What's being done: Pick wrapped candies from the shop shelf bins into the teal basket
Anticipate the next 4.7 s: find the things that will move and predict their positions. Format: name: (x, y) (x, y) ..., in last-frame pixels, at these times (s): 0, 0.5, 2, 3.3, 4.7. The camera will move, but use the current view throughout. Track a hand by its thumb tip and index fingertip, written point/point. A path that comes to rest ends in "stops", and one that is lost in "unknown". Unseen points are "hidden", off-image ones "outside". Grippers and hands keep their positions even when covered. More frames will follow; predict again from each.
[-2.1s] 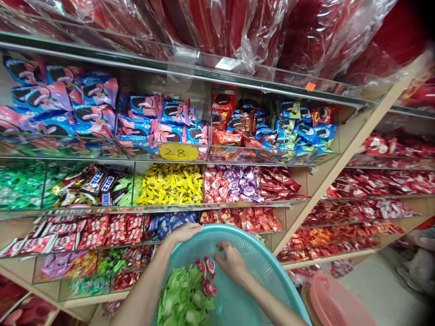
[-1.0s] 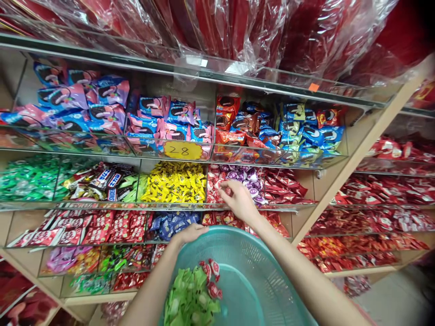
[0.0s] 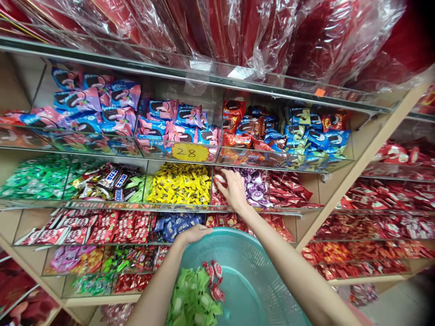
red and white wrapped candy: (220, 179) (225, 220) hidden hidden hidden
right hand: (219, 181)/(220, 171) (225, 227)/(224, 213) (220, 213)/(219, 207) (219, 187)/(217, 176) (227, 262)/(218, 253)

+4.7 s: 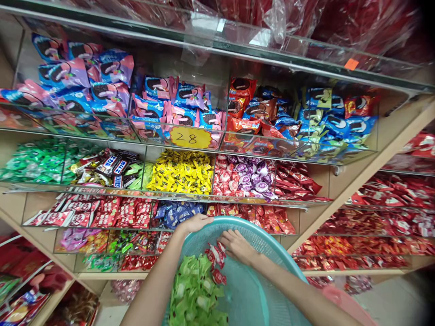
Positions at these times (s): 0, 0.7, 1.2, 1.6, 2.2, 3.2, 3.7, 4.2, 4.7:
right hand: (226, 250)/(217, 242) (227, 250)/(215, 238) (227, 247)/(221, 243) (229, 247)/(217, 240) (215, 195)/(218, 188) (227, 239)/(224, 242) (225, 240)/(223, 245) (230, 214)/(226, 214) (230, 183)/(241, 183)

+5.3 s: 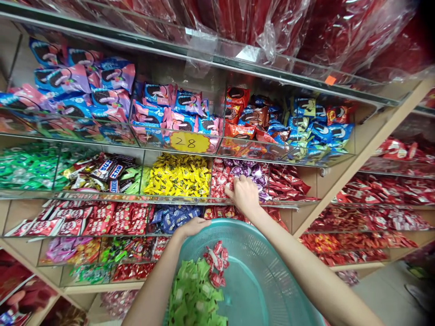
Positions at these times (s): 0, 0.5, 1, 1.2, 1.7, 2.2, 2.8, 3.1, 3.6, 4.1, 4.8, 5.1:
teal plastic basket: (238, 286) (238, 288) (238, 289) (238, 289) (238, 285) (237, 283) (236, 279) (238, 275) (238, 278) (238, 286) stops
red and white wrapped candy: (229, 187) (219, 210) (224, 253) (223, 254) (221, 252) (220, 254) hidden hidden hidden hidden hidden hidden
red and white wrapped candy: hidden hidden hidden hidden hidden hidden hidden hidden (219, 177) (217, 225) (220, 270) (220, 270)
right hand: (227, 185)/(236, 186) (219, 210)/(227, 213) (222, 253)/(229, 259) (221, 252)/(227, 259) (217, 252)/(224, 260) (218, 255)/(226, 258) (227, 183)/(226, 180) (224, 178)/(219, 178) (221, 176)/(219, 176) (216, 233)/(214, 219) (222, 280)/(219, 265) (224, 279)/(218, 264)

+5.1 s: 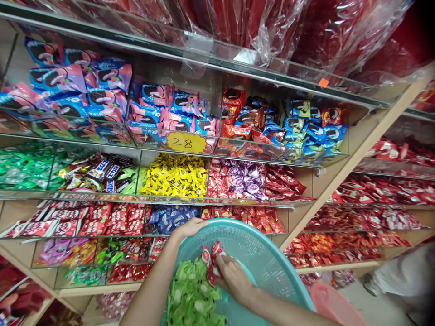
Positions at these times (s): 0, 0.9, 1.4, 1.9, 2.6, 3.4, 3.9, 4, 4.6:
teal plastic basket: (237, 285) (234, 282) (233, 278) (235, 282) (235, 286) (234, 281) stops
red and white wrapped candy: hidden hidden hidden hidden (217, 224) (211, 247) hidden hidden hidden
right hand: (221, 279)/(215, 264) (214, 247)/(219, 241) (217, 189)/(218, 187) (218, 186)/(218, 185) (216, 228)/(218, 223) (210, 239)/(215, 238) (224, 181)/(227, 181) (221, 186)/(225, 184) (220, 190)/(224, 191)

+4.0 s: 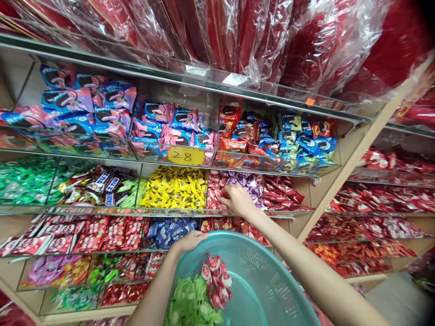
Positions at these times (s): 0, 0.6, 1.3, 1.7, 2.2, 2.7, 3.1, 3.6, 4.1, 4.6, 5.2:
teal plastic basket: (236, 294) (235, 296) (236, 300) (237, 304) (239, 307) (238, 306) (237, 302) (236, 299) (236, 300) (236, 300) (237, 305)
red and white wrapped candy: hidden hidden (223, 190) (228, 196) (214, 262) hidden hidden hidden hidden hidden hidden
red and white wrapped candy: hidden hidden hidden hidden hidden hidden hidden hidden hidden (226, 193) (218, 245)
right hand: (221, 197)/(224, 195) (219, 201)/(223, 202) (219, 191)/(221, 195) (222, 198)/(223, 202) (216, 260)/(220, 269) unknown

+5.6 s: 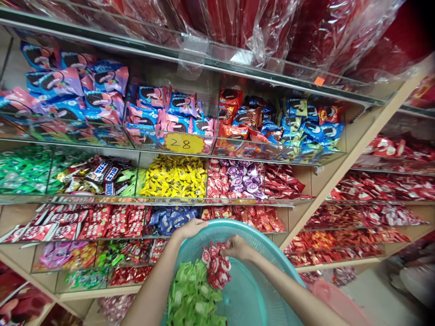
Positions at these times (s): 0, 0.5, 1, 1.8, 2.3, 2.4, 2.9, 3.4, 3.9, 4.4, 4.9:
teal plastic basket: (236, 286) (236, 286) (234, 278) (234, 277) (236, 281) (236, 283) (236, 286) (235, 285) (236, 284) (234, 279) (234, 276)
red and white wrapped candy: hidden hidden hidden hidden (220, 177) (219, 186) (214, 237) (207, 241) (208, 240) hidden hidden
right hand: (223, 254)/(229, 252) (218, 247)/(229, 255) (221, 218)/(228, 222) (224, 170)/(222, 171) (220, 180)/(219, 173) (219, 191)/(217, 181) (213, 238)/(213, 238) (202, 241)/(207, 242) (204, 239)/(208, 242) (210, 217)/(213, 216) (213, 169)/(217, 169)

